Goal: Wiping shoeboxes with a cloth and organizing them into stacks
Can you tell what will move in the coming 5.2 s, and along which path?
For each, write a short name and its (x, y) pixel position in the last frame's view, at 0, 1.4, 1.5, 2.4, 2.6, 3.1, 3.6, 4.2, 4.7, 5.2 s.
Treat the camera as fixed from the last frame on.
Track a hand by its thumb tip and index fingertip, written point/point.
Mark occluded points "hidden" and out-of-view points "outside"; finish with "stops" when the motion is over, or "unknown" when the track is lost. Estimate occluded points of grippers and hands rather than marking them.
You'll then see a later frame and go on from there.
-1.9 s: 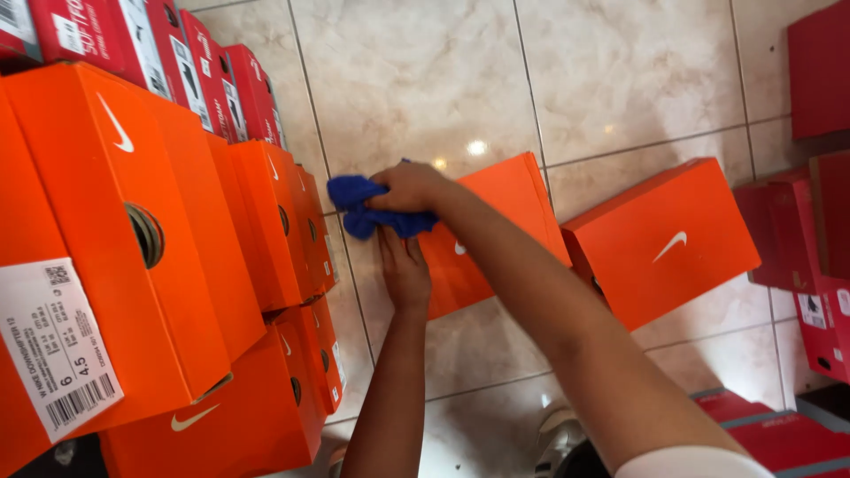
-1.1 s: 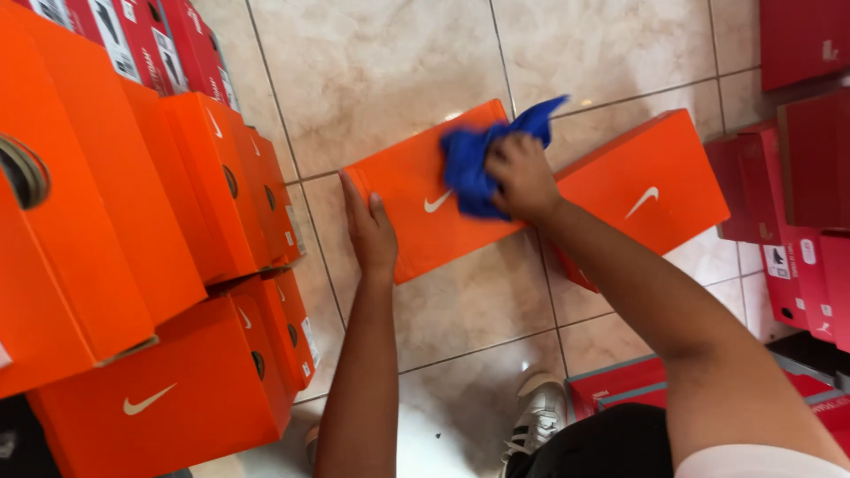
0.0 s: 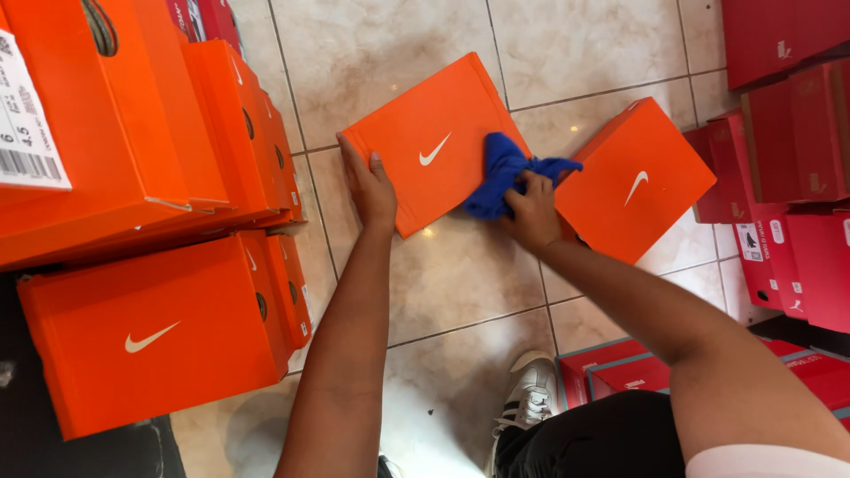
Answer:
blue cleaning cloth: (507, 175) (339, 129) (338, 152) (381, 101) (375, 49) (478, 68) (492, 111) (273, 40) (392, 187) (395, 193)
orange Nike shoebox: (432, 143) (428, 139) (427, 138) (433, 111) (438, 105) (418, 102) (418, 102) (460, 90) (447, 107) (471, 115)
left hand: (374, 155)/(339, 135) (343, 143)/(330, 138) (347, 160)/(340, 157) (374, 105)/(366, 83) (396, 78)/(362, 55) (471, 87)/(482, 61) (486, 120)/(498, 102) (213, 17)/outside (409, 150)/(386, 154) (419, 148)/(383, 131)
right hand: (498, 215)/(504, 198) (477, 147)/(508, 108) (480, 139)/(508, 102) (539, 64)/(535, 35) (555, 28)/(551, 22) (552, 31)/(544, 37) (557, 38)/(551, 37) (574, 49)/(552, 39) (500, 107)/(510, 115) (558, 127)/(543, 106)

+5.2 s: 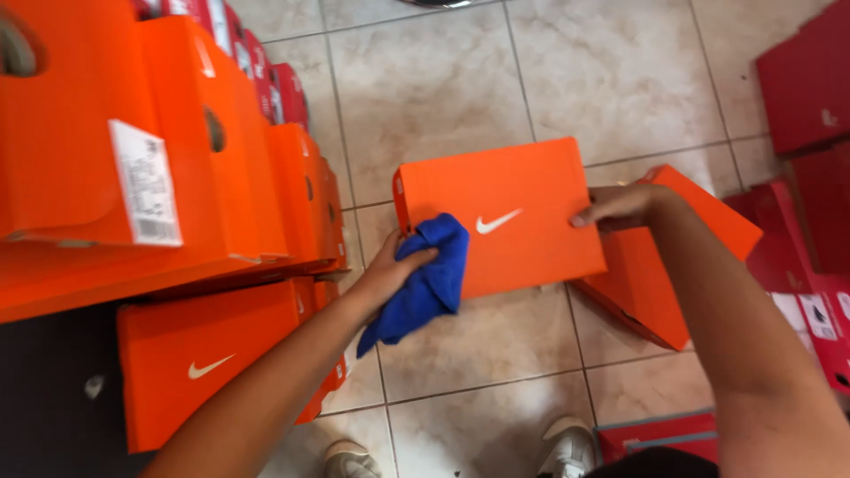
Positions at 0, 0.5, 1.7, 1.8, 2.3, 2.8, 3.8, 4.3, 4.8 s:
blue cleaning cloth: (425, 281) (364, 455) (292, 473) (373, 463) (552, 391) (475, 369) (460, 267) (475, 181) (508, 211)
orange Nike shoebox: (498, 219) (466, 350) (174, 416) stops
orange Nike shoebox: (657, 266) (657, 266) (657, 266) (657, 266) (646, 307) (562, 297) (478, 271) (477, 273) (481, 294)
left hand: (449, 246)/(418, 222) (366, 419)/(361, 368) (287, 474)/(288, 411) (353, 468)/(367, 396) (557, 353)/(553, 353) (483, 331)/(477, 311) (402, 251)/(381, 246) (403, 250)/(391, 241) (410, 252)/(403, 239)
right hand: (582, 223)/(568, 197) (562, 261)/(536, 275) (447, 281)/(452, 299) (529, 228)/(529, 251) (651, 261)/(675, 252) (572, 268)/(574, 256) (476, 274)/(482, 254) (492, 193)/(494, 173) (503, 209)/(519, 209)

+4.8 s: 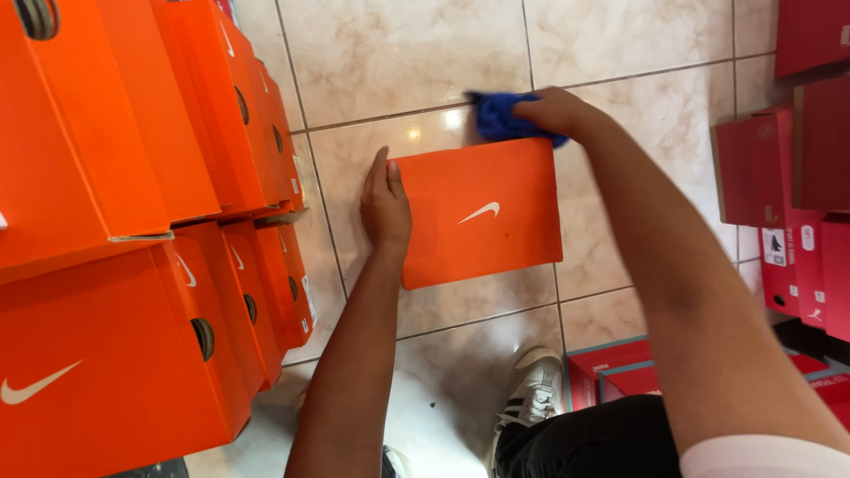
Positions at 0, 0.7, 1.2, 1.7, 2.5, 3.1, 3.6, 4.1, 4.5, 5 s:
blue cleaning cloth: (507, 117) (593, 155) (486, 229) (515, 263) (577, 84) (456, 267) (422, 222) (396, 236) (489, 220) (547, 87)
orange Nike shoebox: (478, 212) (468, 155) (466, 145) (466, 172) (480, 188) (473, 210) (461, 177) (458, 170) (453, 180) (472, 182)
left hand: (393, 164)/(386, 148) (364, 146)/(359, 140) (363, 147)/(358, 144) (379, 147)/(375, 142) (394, 137)/(382, 119) (383, 168)/(365, 195) (381, 247)/(387, 245) (369, 218)/(370, 216) (370, 224)/(381, 221) (380, 222)/(372, 216)
right hand: (502, 114)/(520, 115) (585, 156)/(600, 176) (480, 222)/(483, 223) (523, 239)/(491, 226) (617, 86)/(564, 74) (490, 270)/(473, 242) (454, 239)/(433, 208) (419, 271)/(404, 250) (497, 188)/(488, 167) (573, 103)/(561, 81)

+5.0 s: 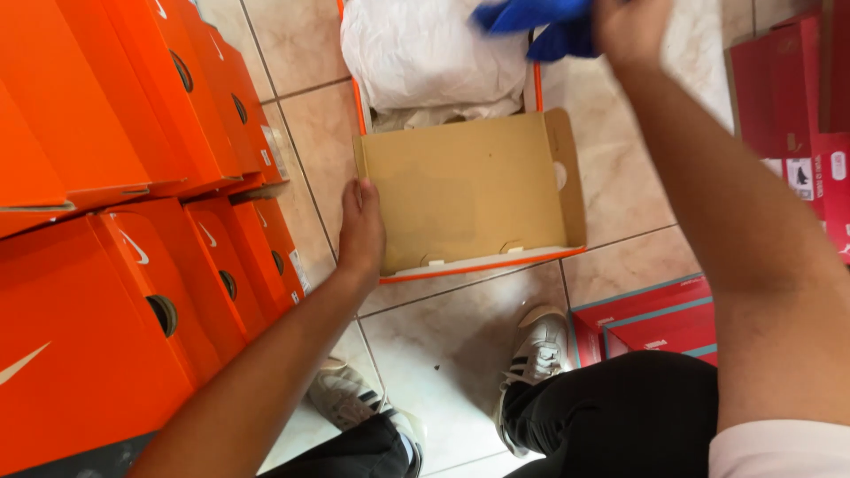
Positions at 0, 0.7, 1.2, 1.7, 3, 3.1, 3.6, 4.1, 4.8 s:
blue cleaning cloth: (545, 24) (562, 177) (578, 172) (620, 211) (178, 467) (223, 467) outside hidden hidden
orange Nike shoebox: (458, 133) (451, 99) (462, 102) (482, 146) outside outside (255, 318) stops
left hand: (365, 185)/(360, 180) (386, 108)/(348, 102) (377, 100)/(366, 110) (378, 148)/(365, 120) outside outside outside unknown
right hand: (574, 41)/(560, 15) (529, 108)/(540, 94) (552, 108)/(538, 107) (594, 155)/(575, 131) (71, 380)/(123, 298) (165, 377)/(179, 354) unknown

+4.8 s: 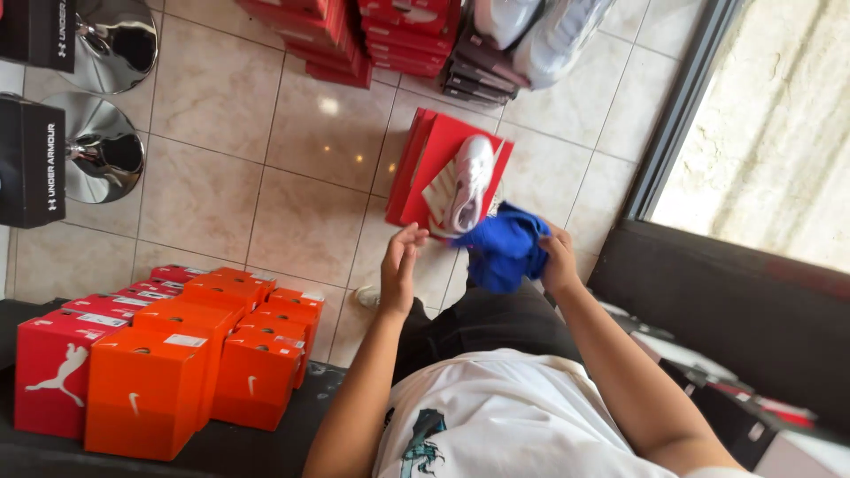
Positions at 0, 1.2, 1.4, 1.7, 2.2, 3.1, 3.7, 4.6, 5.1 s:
blue cleaning cloth: (505, 248) (455, 214) (454, 214) (454, 213) (459, 204) (427, 228) (385, 248) (373, 245) (377, 246)
red Nike shoebox with pink sneaker: (456, 179) (429, 190) (426, 188) (424, 187) (423, 178) (255, 156) (89, 46) outside outside
left hand: (412, 244)/(417, 225) (413, 184)/(385, 179) (407, 184)/(385, 176) (408, 184)/(384, 174) (409, 169)/(383, 168) (203, 159)/(202, 155) (20, 61)/(55, 66) outside outside
right hand: (536, 247)/(526, 238) (447, 189)/(458, 182) (445, 190)/(455, 184) (445, 188)/(456, 178) (446, 180)/(452, 172) (428, 192)/(413, 176) (387, 212)/(372, 206) (388, 216)/(373, 203) (394, 219)/(380, 209)

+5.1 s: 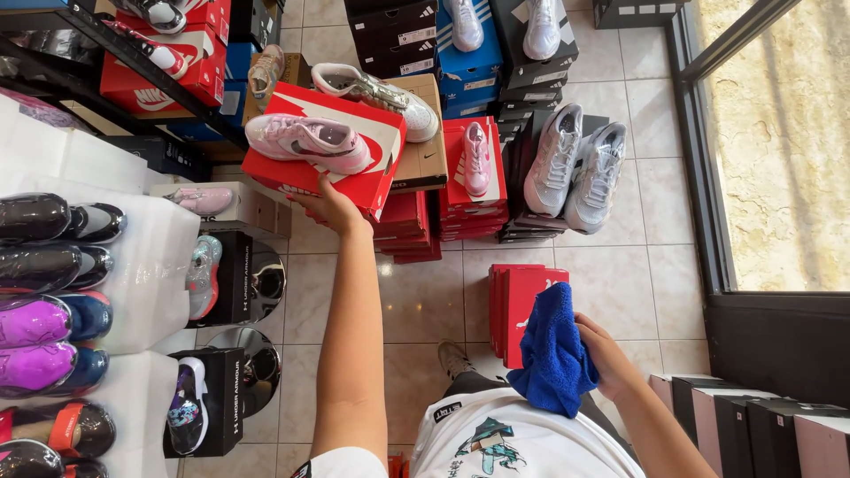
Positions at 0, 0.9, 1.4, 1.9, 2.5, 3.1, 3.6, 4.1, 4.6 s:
blue cleaning cloth: (554, 352) (553, 352) (543, 333) (506, 335) (477, 297) (453, 285) (458, 325) (516, 269) (545, 357)
red Nike shoebox with pink sneaker: (323, 149) (338, 141) (311, 196) hidden hidden hidden hidden hidden hidden
red Puma shoebox: (529, 312) (529, 312) (529, 312) (529, 312) (431, 320) (416, 321) (423, 317) (429, 303) (433, 291)
left hand: (321, 177)/(292, 192) (323, 181)/(298, 179) (466, 288)/(450, 260) (497, 352)/(491, 326) (463, 356)/(461, 369) (469, 338)/(454, 363) (473, 343)/(458, 365) (472, 336)/(464, 358) (474, 334)/(466, 354)
right hand: (572, 325)/(555, 315) (574, 327)/(557, 313) (566, 311)/(557, 308) (505, 364)/(510, 320) (480, 324)/(476, 287) (453, 300)/(448, 288) (453, 336)/(458, 332) (510, 260)/(518, 261) (537, 314)/(543, 321)

